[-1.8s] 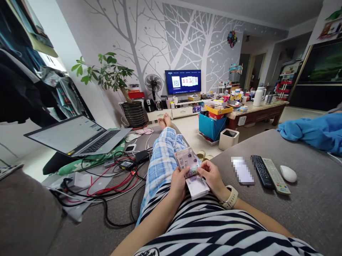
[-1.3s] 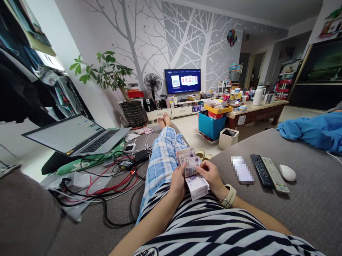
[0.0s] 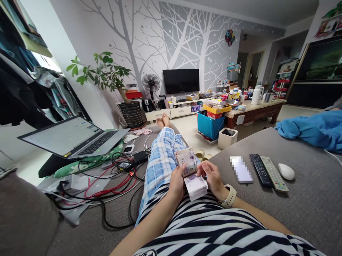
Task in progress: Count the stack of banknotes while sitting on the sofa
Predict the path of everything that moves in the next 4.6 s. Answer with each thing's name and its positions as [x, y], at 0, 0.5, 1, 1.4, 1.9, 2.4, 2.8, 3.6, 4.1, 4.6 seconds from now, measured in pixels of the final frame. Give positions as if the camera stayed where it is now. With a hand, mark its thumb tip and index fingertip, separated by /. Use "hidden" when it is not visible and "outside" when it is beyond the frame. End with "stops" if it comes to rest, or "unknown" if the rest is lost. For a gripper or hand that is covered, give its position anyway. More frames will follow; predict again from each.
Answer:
left hand: [187, 164]/[188, 161] [191, 169]/[189, 164] [187, 165]/[188, 161] [186, 165]/[188, 162] [186, 164]/[187, 162] [188, 164]/[189, 160] [192, 169]/[190, 163] [187, 164]/[188, 161] stops

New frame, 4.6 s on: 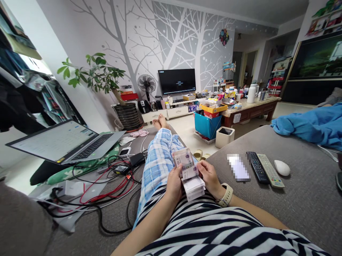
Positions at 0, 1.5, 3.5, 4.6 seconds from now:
black remote control: [257, 167] [254, 154] hidden [206, 128]
right hand: [197, 164]/[197, 172] [246, 158]/[252, 156] unknown

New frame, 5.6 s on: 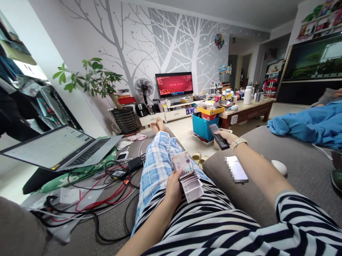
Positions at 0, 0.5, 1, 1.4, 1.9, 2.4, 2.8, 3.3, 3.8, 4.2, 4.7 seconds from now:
black remote control: [219, 137] [250, 159] stops
right hand: [216, 134]/[215, 137] [246, 153]/[246, 150] [194, 157]/[194, 157] [192, 165]/[195, 169] [193, 167]/[193, 170] [196, 165]/[194, 171] stops

